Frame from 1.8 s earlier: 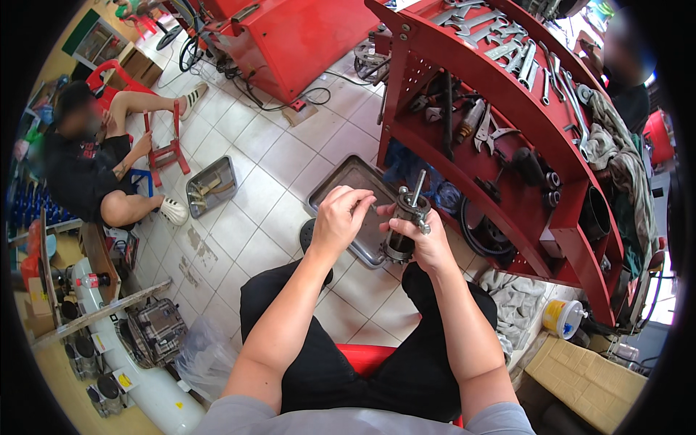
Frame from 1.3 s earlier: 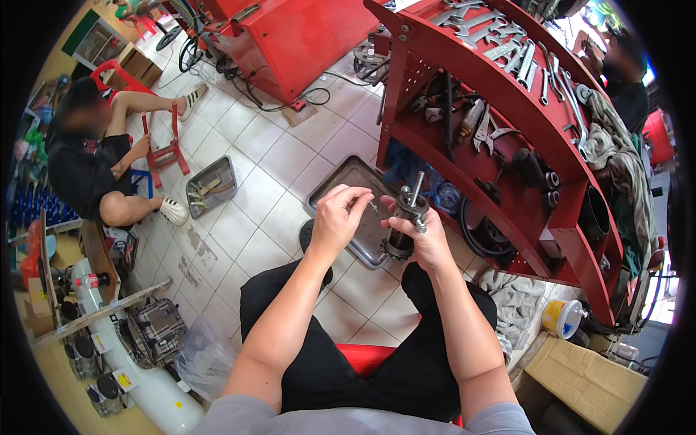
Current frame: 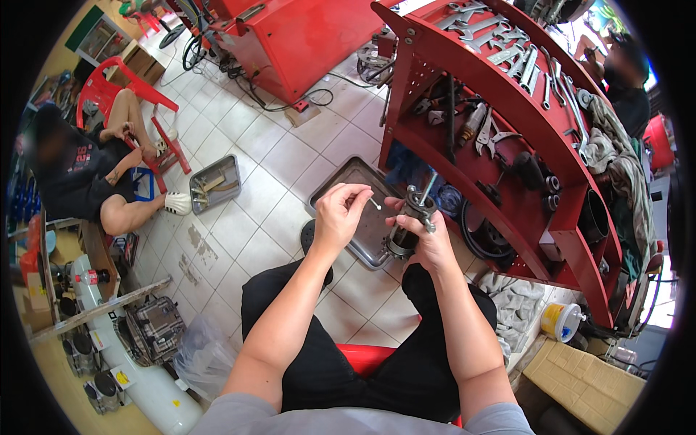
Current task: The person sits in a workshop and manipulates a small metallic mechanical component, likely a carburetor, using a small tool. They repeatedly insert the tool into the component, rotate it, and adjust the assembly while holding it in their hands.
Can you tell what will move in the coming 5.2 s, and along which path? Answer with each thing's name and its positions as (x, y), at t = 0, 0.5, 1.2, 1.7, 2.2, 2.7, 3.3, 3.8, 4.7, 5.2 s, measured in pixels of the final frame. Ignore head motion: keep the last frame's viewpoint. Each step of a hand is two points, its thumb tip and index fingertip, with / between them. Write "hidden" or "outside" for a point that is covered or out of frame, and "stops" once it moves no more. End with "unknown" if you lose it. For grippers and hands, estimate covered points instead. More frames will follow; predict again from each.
metal cylindrical assembly with threaded shaft and side bolts: (411, 219) (412, 219) (408, 218) (412, 217) (413, 217) (415, 217) (416, 217) (419, 215) (395, 221) (406, 228)
small silver bolt: (375, 203) (376, 202) (381, 208) (386, 208) (387, 211) (388, 211) (389, 212) (383, 214) hidden hidden
left hand: (368, 191)/(366, 188) (368, 191)/(365, 187) (375, 197)/(373, 199) (374, 205)/(375, 204) (378, 208)/(372, 213) (381, 206)/(374, 214) (383, 208)/(375, 215) (375, 203)/(367, 214) (366, 202)/(383, 213) (368, 250)/(373, 248)
right hand: (398, 218)/(399, 203) (399, 211)/(401, 204) (393, 210)/(397, 207) (398, 209)/(402, 204) (396, 210)/(402, 205) (397, 210)/(403, 205) (399, 209)/(405, 203) (401, 208)/(407, 202) (382, 228)/(388, 219) (384, 233)/(393, 225)

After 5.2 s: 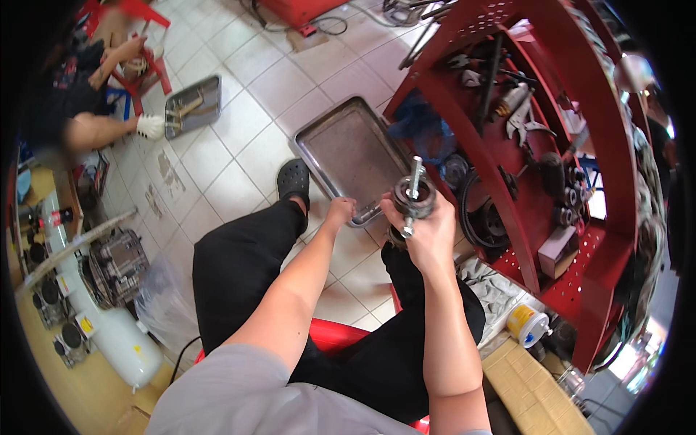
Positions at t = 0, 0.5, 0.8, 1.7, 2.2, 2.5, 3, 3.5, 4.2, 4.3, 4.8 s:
metal cylindrical assembly with threaded shaft and side bolts: (412, 203) (430, 202) (424, 197) (392, 172) (398, 179) (382, 193) (382, 192) (391, 189) stops
left hand: (352, 204)/(357, 202) (368, 217)/(371, 212) (365, 217)/(369, 211) (372, 189)/(366, 171) (378, 181)/(379, 159) (364, 194)/(364, 181) (366, 186)/(362, 179) (368, 213)/(371, 181) (372, 213)/(374, 182) (370, 213)/(372, 180) (395, 252)/(397, 147)
right hand: (384, 204)/(396, 195) (400, 202)/(412, 191) (394, 197)/(407, 188) (385, 184)/(395, 167) (394, 191)/(404, 168) (379, 205)/(388, 194) (387, 206)/(394, 195) (388, 205)/(398, 191) (387, 206)/(397, 194) (386, 207)/(396, 195) (386, 199)/(394, 172)

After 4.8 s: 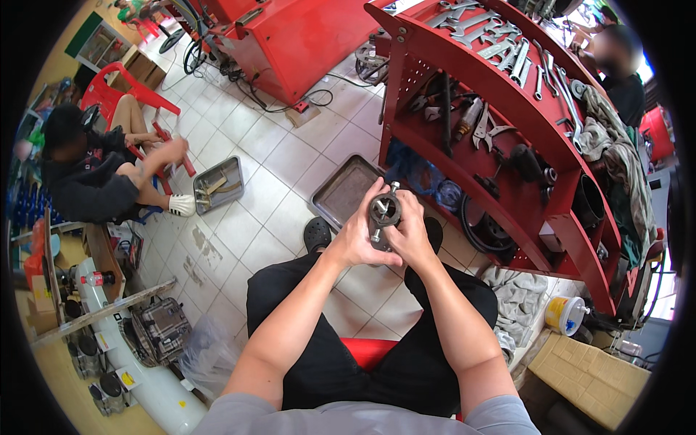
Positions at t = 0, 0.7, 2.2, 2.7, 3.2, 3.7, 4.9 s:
left hand: (400, 259)/(382, 182) (371, 224)/(372, 196) (364, 224)/(372, 200) stops
right hand: (384, 222)/(385, 201) (394, 223)/(401, 213) (402, 219)/(395, 214) (404, 219)/(397, 214) (404, 218)/(396, 217) (404, 214)/(395, 216) (404, 233)/(395, 214)

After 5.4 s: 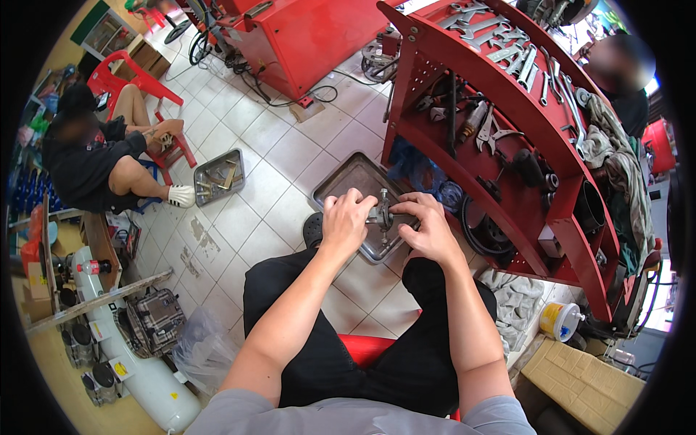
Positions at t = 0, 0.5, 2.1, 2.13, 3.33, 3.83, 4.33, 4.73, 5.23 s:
right hand: (406, 228)/(398, 210) (406, 228)/(398, 216) (411, 222)/(400, 212) (410, 222)/(401, 213) (406, 202)/(400, 206) (420, 193)/(406, 187) (423, 189)/(405, 191) (416, 192)/(401, 195) (411, 195)/(401, 195)

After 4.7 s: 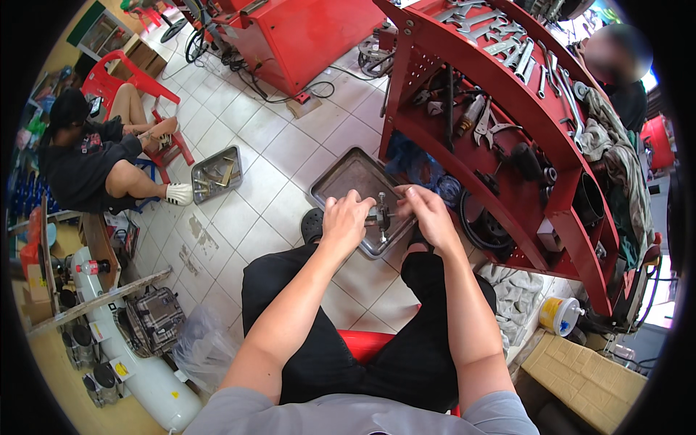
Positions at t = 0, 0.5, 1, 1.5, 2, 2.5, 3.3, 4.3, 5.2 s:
metal cylindrical assembly with threaded shaft and side bolts: (378, 217) (377, 217) (378, 217) (379, 216) (378, 216) (375, 215) (373, 205) (373, 206) (365, 197)
small metal nut: (400, 212) (400, 211) (402, 211) (404, 210) (404, 209) (403, 207) (400, 191) (397, 188) (389, 173)
left hand: (359, 224)/(372, 203) (359, 225)/(371, 204) (362, 227)/(371, 205) (361, 227)/(372, 204) (360, 227)/(371, 205) (360, 227)/(369, 204) (365, 224)/(367, 194) (369, 223)/(362, 190) (366, 216)/(357, 186)
right hand: (414, 185)/(399, 189) (409, 188)/(399, 189) (414, 186)/(404, 185) (417, 184)/(404, 188) (423, 181)/(409, 187) (409, 188)/(413, 198) (411, 198)/(418, 190) (401, 188)/(414, 201) (409, 184)/(421, 198)

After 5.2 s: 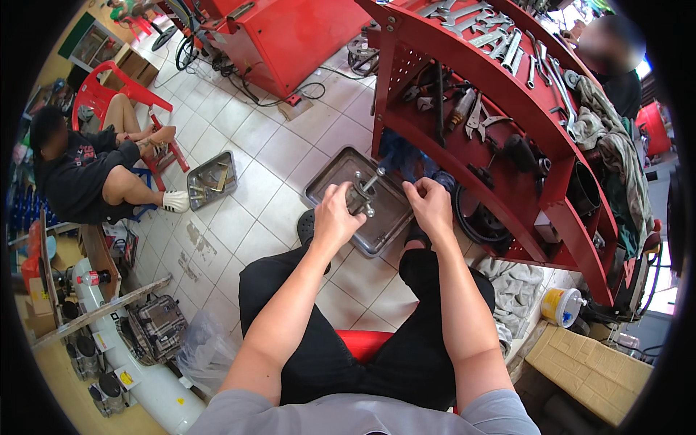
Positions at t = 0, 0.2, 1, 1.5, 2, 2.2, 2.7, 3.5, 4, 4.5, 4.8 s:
metal cylindrical assembly with threaded shaft and side bolts: (358, 197) (363, 201) (360, 200) (364, 202) (365, 203) (366, 204) (365, 206) (366, 206) (350, 220) (362, 234) (354, 242)
small metal nut: (381, 172) (389, 179) (388, 177) (392, 184) (397, 188) (395, 190) (394, 191) (392, 191) hidden hidden hidden
left hand: (360, 216)/(350, 186) (360, 218)/(352, 187) (359, 217)/(351, 185) (359, 216)/(352, 186) (361, 219)/(357, 189) (359, 220)/(357, 191) (355, 222)/(357, 193) (361, 226)/(358, 194) (363, 229)/(338, 215) (367, 240)/(364, 236) (360, 245)/(359, 242)
right hand: (401, 182)/(413, 195) (396, 182)/(407, 195) (397, 181)/(406, 193) (394, 182)/(404, 195) (398, 181)/(404, 193) (394, 185)/(401, 193) (395, 189)/(397, 184) (393, 193)/(389, 184) (390, 218)/(388, 213) (383, 249)/(381, 247) (384, 254)/(382, 250)

